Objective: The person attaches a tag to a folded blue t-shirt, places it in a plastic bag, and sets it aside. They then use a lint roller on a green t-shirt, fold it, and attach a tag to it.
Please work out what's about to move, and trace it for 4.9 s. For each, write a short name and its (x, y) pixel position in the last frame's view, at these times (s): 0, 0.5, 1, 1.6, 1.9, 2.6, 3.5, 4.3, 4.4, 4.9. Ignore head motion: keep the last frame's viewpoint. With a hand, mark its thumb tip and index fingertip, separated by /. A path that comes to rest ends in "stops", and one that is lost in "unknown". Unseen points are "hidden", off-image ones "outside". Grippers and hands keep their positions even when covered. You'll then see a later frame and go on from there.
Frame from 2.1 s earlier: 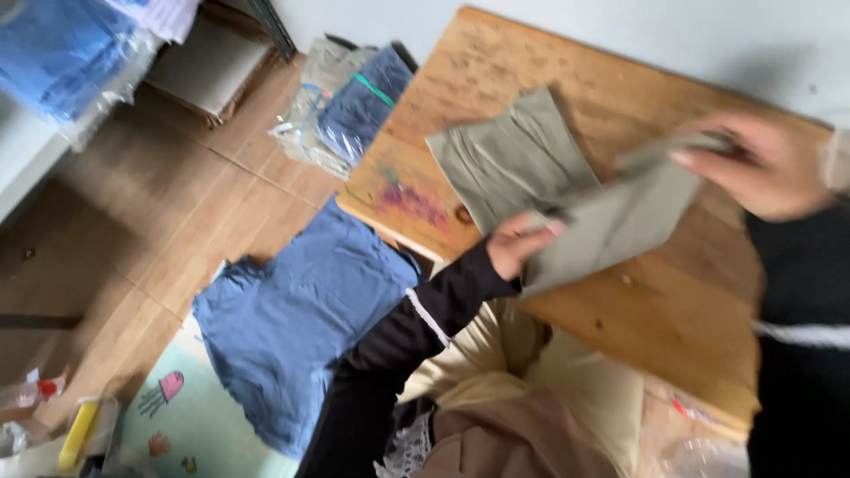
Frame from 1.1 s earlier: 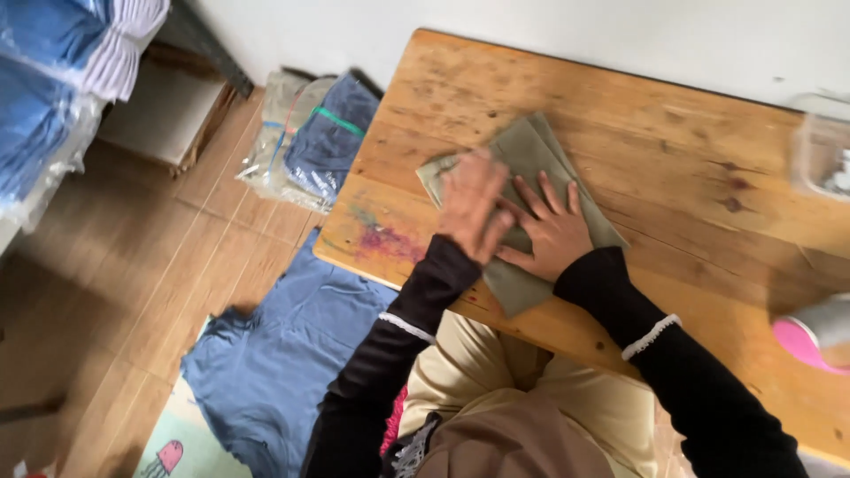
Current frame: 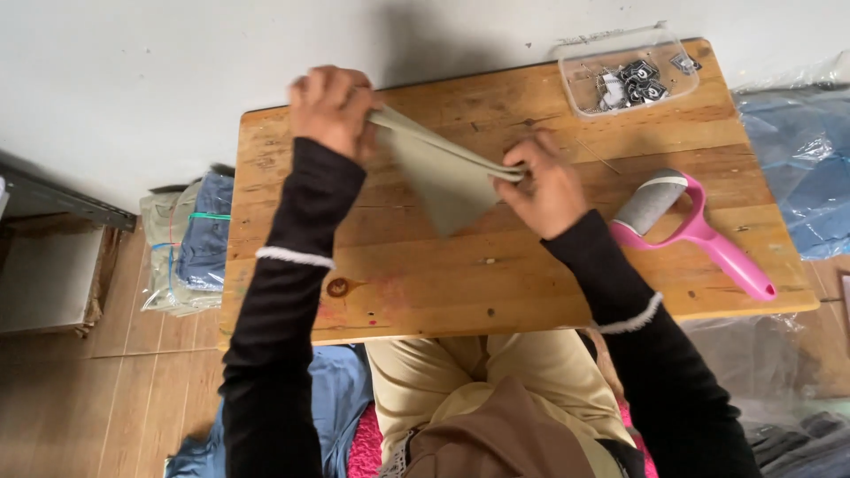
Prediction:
olive green t-shirt: (445, 166) (429, 214) (429, 214) (429, 214) (429, 214) (439, 226) (445, 237) (452, 250) (450, 250) (444, 253)
pink lint roller: (684, 228) (684, 228) (478, 232) (470, 184) (437, 162) (640, 224) stops
black and white hang tag with string: hidden hidden hidden hidden hidden hidden (665, 24) (438, 185) (441, 185) hidden
left hand: (371, 125)/(374, 108) (438, 309)/(437, 267) (474, 328)/(461, 294) (474, 323)/(465, 296) (475, 319)/(467, 304) (524, 245)/(519, 201) (516, 280)/(529, 228) (406, 188)/(396, 188) (404, 185)/(396, 186) (412, 184)/(402, 175)
right hand: (496, 186)/(507, 175) (630, 246)/(664, 213) (479, 250)/(478, 225) (470, 195)/(467, 166) (458, 171)/(457, 150) (648, 79)/(637, 59) (660, 17)/(665, 14) (425, 194)/(423, 187) (422, 190)/(420, 184) (420, 187)/(418, 179)

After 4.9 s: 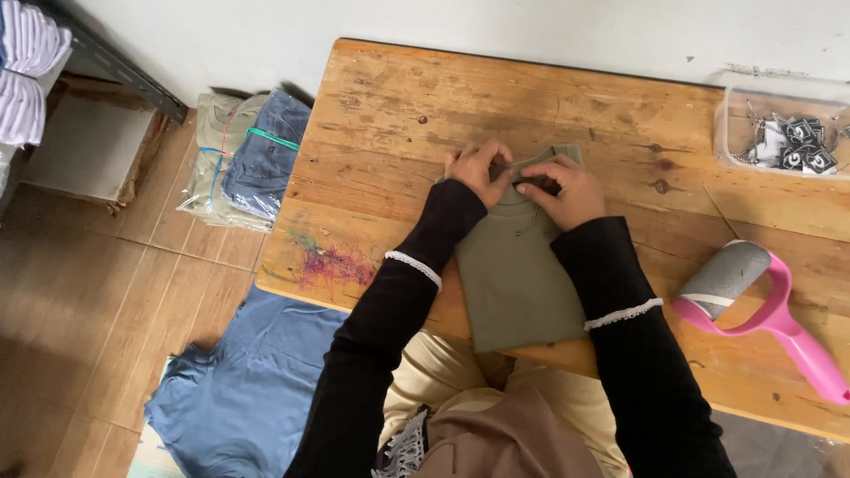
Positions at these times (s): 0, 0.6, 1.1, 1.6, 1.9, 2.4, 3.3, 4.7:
right hand: (524, 185)/(524, 175) (523, 189)/(521, 180) (522, 187)/(523, 177) (519, 185)/(523, 178) (527, 222)/(522, 201) (526, 179)/(527, 172) stops

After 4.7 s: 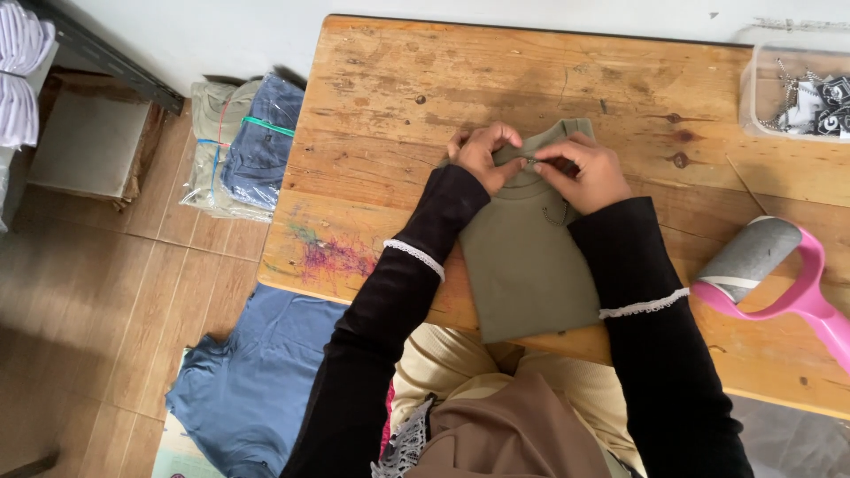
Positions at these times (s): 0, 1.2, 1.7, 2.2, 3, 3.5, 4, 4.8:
olive green t-shirt: (527, 239) (550, 239) (548, 241) (535, 241) (529, 242) (531, 239) stops
thin wooden toothpick: (742, 183) (739, 170) (574, 154) (543, 166) (530, 169) (529, 167) (531, 168) (577, 167)
left hand: (528, 162)/(515, 146) (524, 167)/(518, 153) (524, 166)/(520, 150) (523, 166)/(517, 148) (505, 174)/(502, 142) (515, 170)/(509, 168) stops
right hand: (535, 164)/(535, 154) (741, 179)/(754, 178) (595, 165)/(589, 156) (564, 170)/(558, 167) (545, 168)/(541, 168) (544, 168)/(541, 167) (546, 167)/(544, 166) (590, 169)/(591, 158)

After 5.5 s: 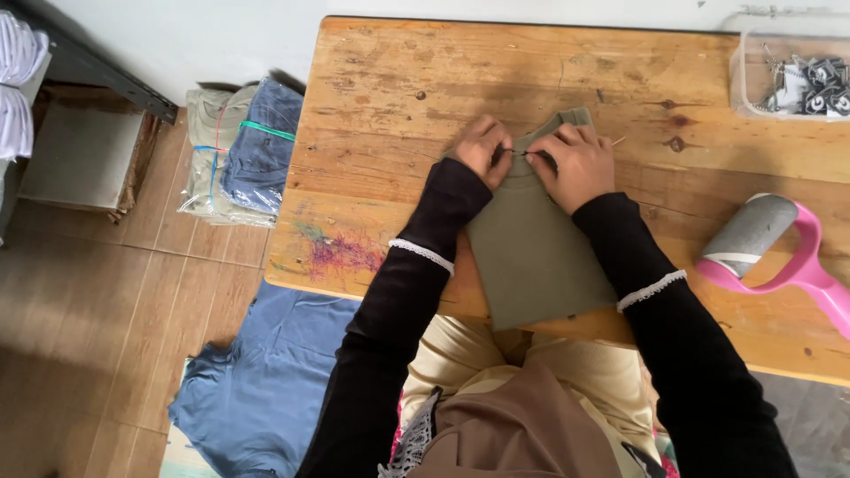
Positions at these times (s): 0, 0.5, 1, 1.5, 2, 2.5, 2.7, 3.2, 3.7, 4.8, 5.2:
olive green t-shirt: (534, 232) (553, 236) (546, 235) stops
black and white hang tag with string: (571, 178) (564, 176) (556, 166) (564, 163) (573, 161) (562, 155) hidden hidden hidden (571, 160) hidden
left hand: (510, 151)/(505, 149) (543, 203)/(532, 170) (522, 190)/(512, 181) (499, 166)/(494, 156) (542, 139)/(536, 132) (538, 150)/(529, 129) (535, 151)/(529, 127) (532, 152)/(526, 143) (534, 153)/(528, 152) (536, 158)/(526, 143) (539, 160)/(533, 152)
right hand: (535, 157)/(537, 153) (599, 204)/(595, 177) (553, 197)/(552, 179) (536, 192)/(540, 188) (542, 161)/(543, 154) (536, 152)/(534, 129) (538, 154)/(538, 143) (543, 147)/(539, 144) (540, 148)/(538, 145) (537, 161)/(537, 153) (542, 157)/(541, 147)

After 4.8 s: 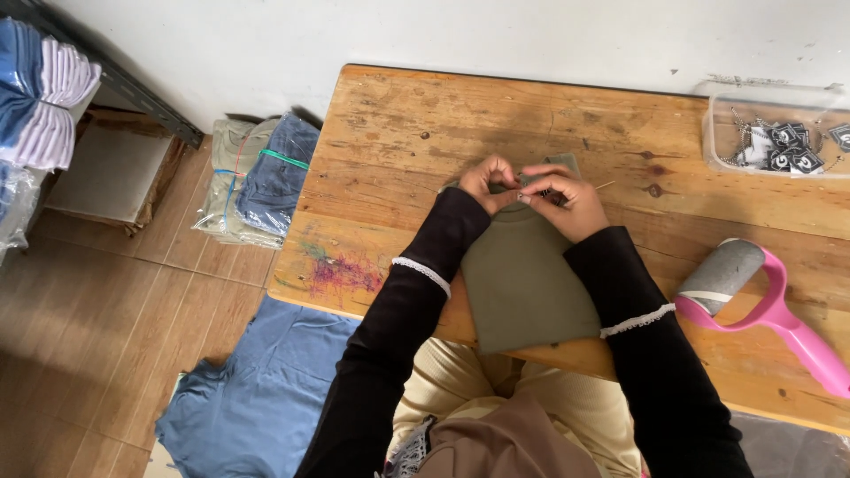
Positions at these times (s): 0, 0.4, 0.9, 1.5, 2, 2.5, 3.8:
olive green t-shirt: (525, 263) (526, 262) (524, 262) (525, 261) (525, 262) (523, 261) (546, 259)
left hand: (524, 195)/(516, 182) (527, 197)/(522, 190) (525, 196)/(521, 191) (522, 192)/(520, 185) (519, 194)/(518, 187) (522, 196)/(516, 181) (546, 257)/(541, 196)
right hand: (523, 197)/(523, 189) (528, 194)/(527, 185) (526, 194)/(526, 185) (528, 194)/(530, 187) (527, 196)/(528, 191) (523, 193)/(524, 187) (629, 185)/(628, 171)

